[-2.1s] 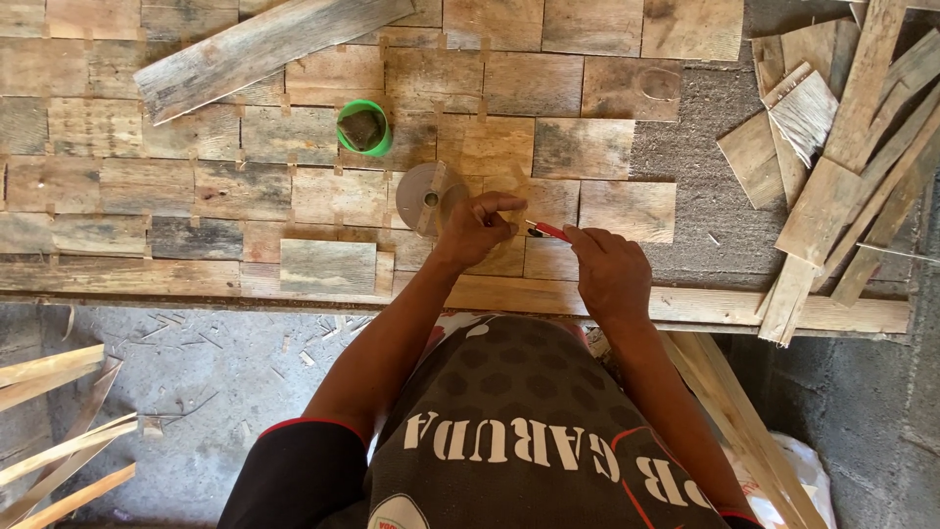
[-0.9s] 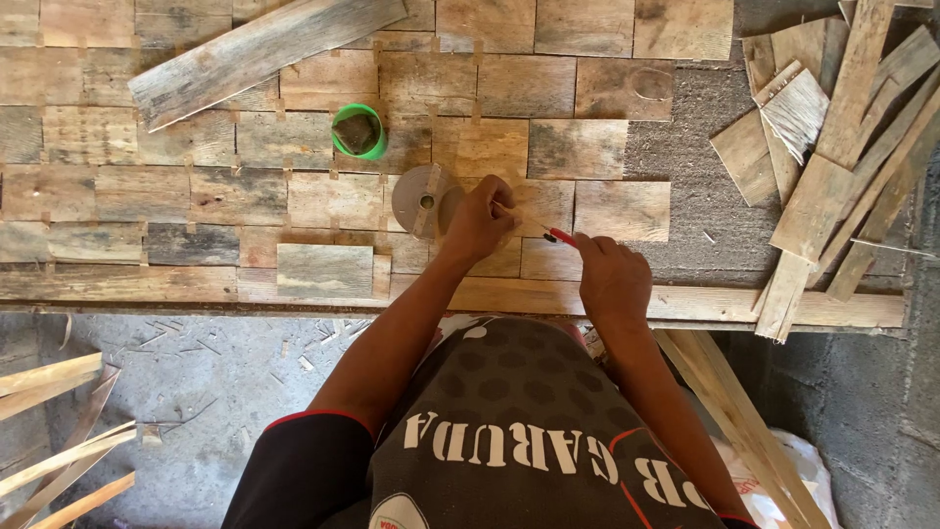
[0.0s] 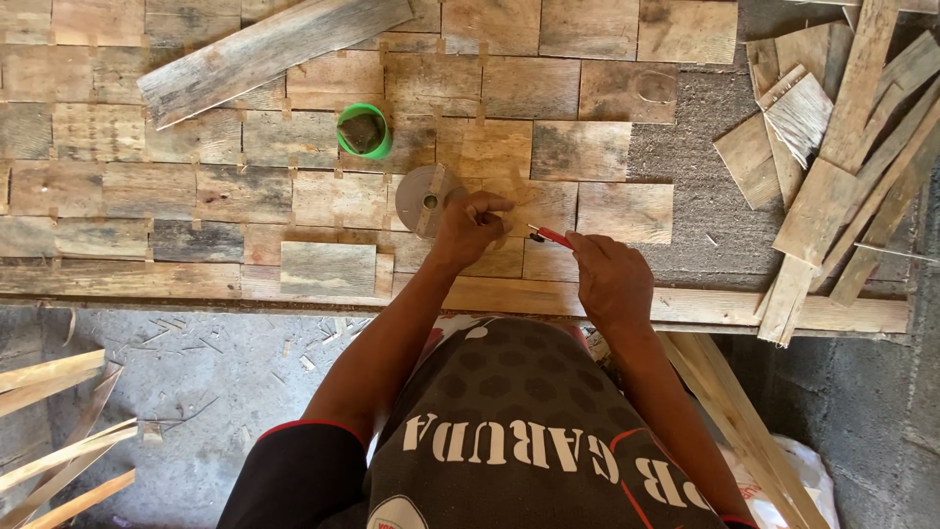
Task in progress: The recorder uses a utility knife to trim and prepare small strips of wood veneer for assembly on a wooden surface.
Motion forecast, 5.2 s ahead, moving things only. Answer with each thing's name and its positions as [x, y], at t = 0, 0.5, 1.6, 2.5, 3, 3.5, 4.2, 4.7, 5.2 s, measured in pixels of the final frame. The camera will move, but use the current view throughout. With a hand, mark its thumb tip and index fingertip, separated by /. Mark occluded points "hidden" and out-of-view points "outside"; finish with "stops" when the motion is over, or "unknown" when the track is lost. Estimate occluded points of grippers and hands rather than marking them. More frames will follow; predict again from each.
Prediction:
red utility knife: [555, 237] [548, 233] [560, 236] [553, 236] [546, 234] [544, 229] [557, 238] [573, 246] [564, 237]
strip of brown paper tape: [507, 219] [507, 217] [505, 208] [506, 218] [507, 219] [510, 215] [504, 200] [511, 199] [505, 206]
left hand: [509, 225]/[511, 205] [508, 229]/[515, 203] [516, 217]/[511, 185] [507, 224]/[510, 208] [506, 229]/[515, 202] [508, 223]/[518, 199] [508, 207]/[502, 185] [509, 205]/[505, 197] [510, 216]/[505, 201]
right hand: [577, 253]/[570, 232] [571, 248]/[562, 229] [585, 255]/[574, 234] [577, 251]/[569, 234] [570, 248]/[561, 230] [569, 244]/[559, 226] [579, 254]/[570, 235] [592, 261]/[588, 243] [585, 255]/[581, 234]

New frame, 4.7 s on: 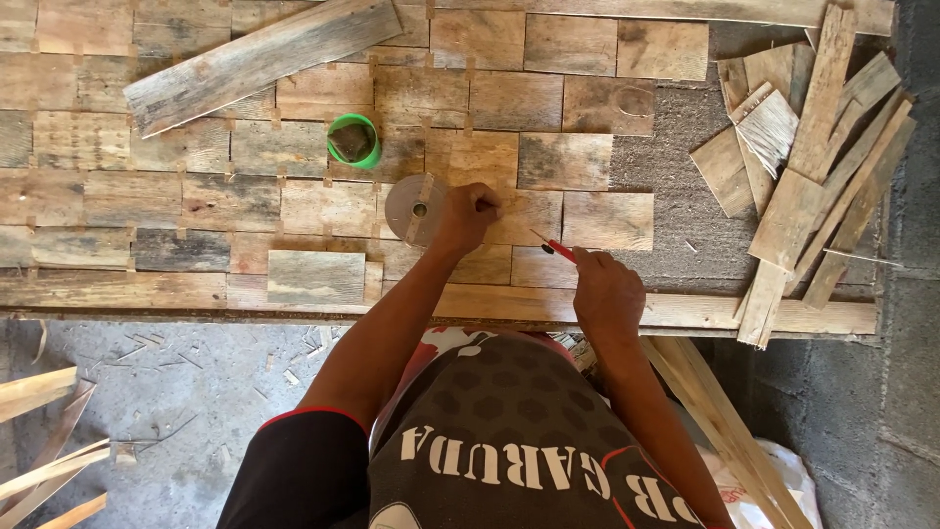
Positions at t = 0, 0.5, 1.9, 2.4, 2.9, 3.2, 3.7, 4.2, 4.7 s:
red utility knife: [564, 251] [556, 242] [532, 241] [541, 240] [564, 246] [556, 242] [539, 241] stops
left hand: [500, 213]/[497, 205] [501, 223]/[497, 209] [500, 227]/[510, 207] [500, 228]/[506, 187] [504, 215]/[503, 208] [501, 225]/[499, 205] [498, 233]/[503, 210] stops
right hand: [582, 266]/[579, 248] [576, 260]/[572, 239] [556, 254]/[548, 237] [564, 256]/[554, 237] [584, 260]/[580, 245] [576, 259]/[574, 240] [563, 254]/[555, 237] stops

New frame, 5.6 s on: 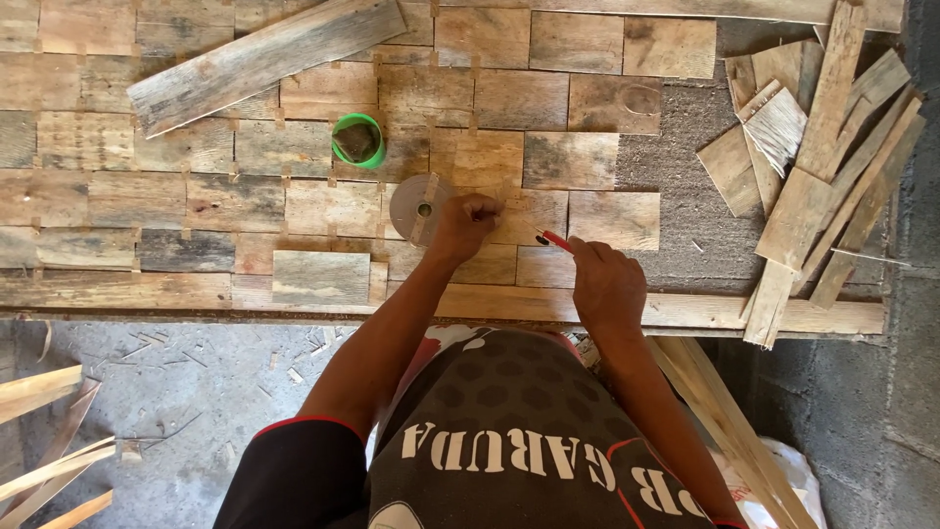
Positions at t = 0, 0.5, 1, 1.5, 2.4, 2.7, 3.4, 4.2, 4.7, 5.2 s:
red utility knife: [558, 241] [542, 242] [537, 240] [536, 241] [547, 241] [558, 243] [540, 240] [537, 239] [531, 239] [552, 243]
right hand: [578, 257]/[575, 240] [563, 254]/[557, 237] [563, 251]/[554, 235] [560, 251]/[552, 236] [572, 259]/[562, 239] [579, 258]/[572, 241] [567, 253]/[557, 236] [561, 253]/[550, 234] [555, 256]/[544, 236] [575, 260]/[567, 241]

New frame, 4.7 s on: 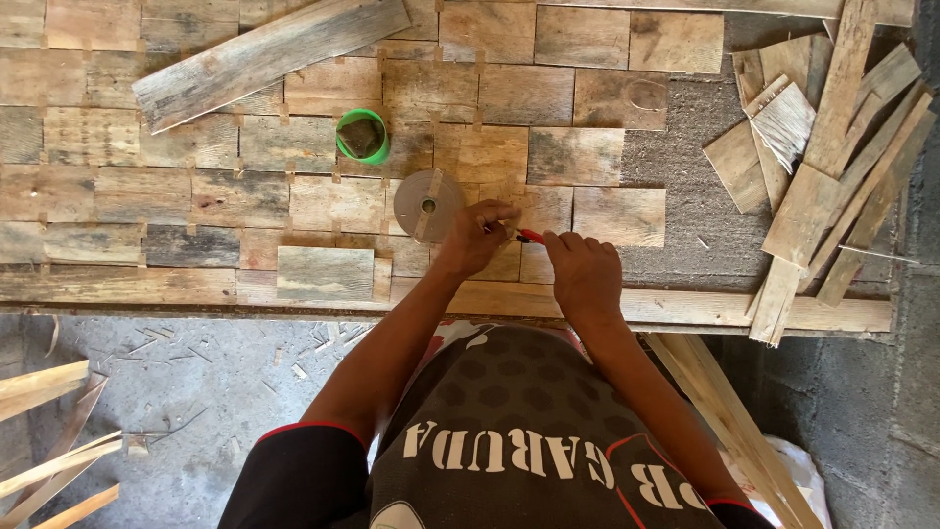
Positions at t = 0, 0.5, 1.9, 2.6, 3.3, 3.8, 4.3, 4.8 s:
red utility knife: [536, 237] [557, 241] [542, 236] [553, 240] [571, 240] [584, 236] [573, 241] [558, 238]
strip of brown paper tape: [510, 225] [511, 213] [505, 221] [507, 217] [497, 180] [512, 190] [514, 216] [516, 222]
left hand: [513, 230]/[518, 211] [512, 215]/[509, 207] [510, 228]/[513, 208] [520, 226]/[514, 208] [501, 176]/[504, 164] [513, 189]/[517, 173] [513, 221]/[512, 208] [520, 236]/[526, 211]
right hand: [560, 254]/[548, 234] [580, 258]/[572, 239] [567, 249]/[558, 232] [577, 256]/[567, 237] [590, 255]/[588, 239] [601, 254]/[600, 237] [591, 255]/[588, 237] [580, 254]/[574, 237]

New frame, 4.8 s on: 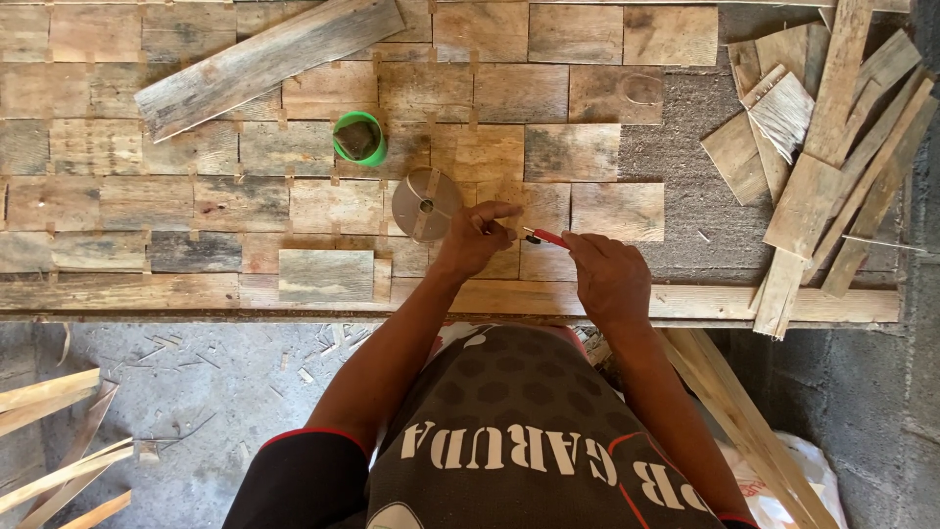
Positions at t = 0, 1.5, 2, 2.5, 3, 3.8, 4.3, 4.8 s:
strip of brown paper tape: [511, 222] [508, 204] [505, 208] [506, 211] [505, 211] [505, 211] [507, 202] [506, 200]
left hand: [515, 235]/[521, 210] [509, 208]/[507, 198] [505, 212]/[504, 199] [509, 222]/[514, 194] [509, 223]/[513, 193] [508, 218]/[501, 213] [509, 211]/[507, 196] [505, 211]/[507, 190]
right hand: [573, 252]/[567, 235] [588, 249]/[582, 230] [573, 247]/[571, 226] [568, 243]/[561, 226] [565, 239]/[556, 223] [574, 243]/[564, 225] [578, 243]/[576, 226] [588, 246]/[587, 224]

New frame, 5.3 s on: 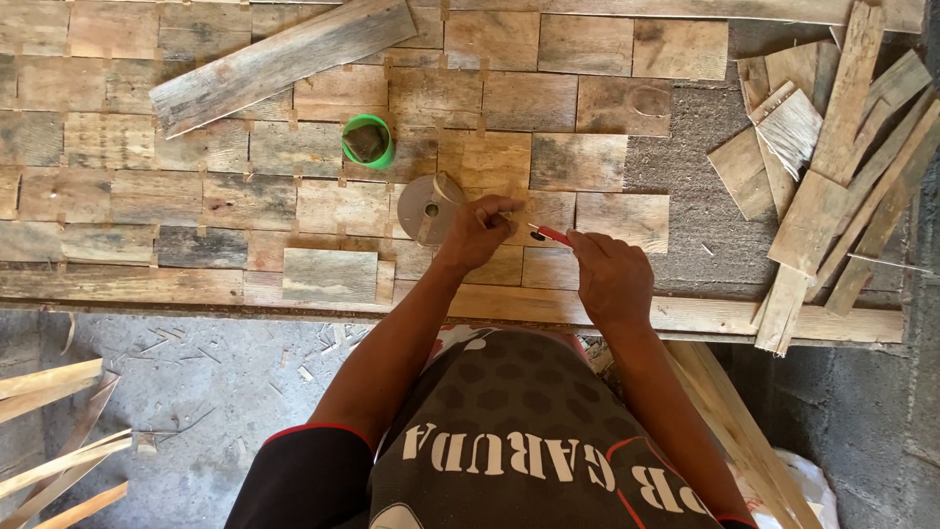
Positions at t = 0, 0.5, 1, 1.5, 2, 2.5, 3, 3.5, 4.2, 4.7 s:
red utility knife: [555, 234] [554, 232] [546, 234] [568, 240] [580, 240] [595, 216] [562, 207] [613, 186] [605, 176] [656, 169]
strip of brown paper tape: [515, 216] [517, 216] [518, 222] [527, 215] [531, 172] [503, 262] [522, 256] [535, 218] [548, 233] [575, 215]
left hand: [517, 224]/[522, 206] [516, 226]/[526, 203] [520, 228]/[530, 204] [527, 220]/[530, 215] [536, 169]/[543, 162] [518, 207]/[515, 192] [530, 219]/[531, 212] [530, 224]/[538, 240] [541, 230]/[552, 238] [519, 267]/[527, 238]
right hand: [577, 251]/[572, 232] [576, 249]/[570, 231] [574, 249]/[562, 231] [593, 255]/[583, 238] [600, 253]/[596, 237] [583, 238]/[597, 222] [544, 231]/[558, 215] [593, 208]/[599, 200] [569, 209]/[588, 194] [608, 193]/[625, 186]

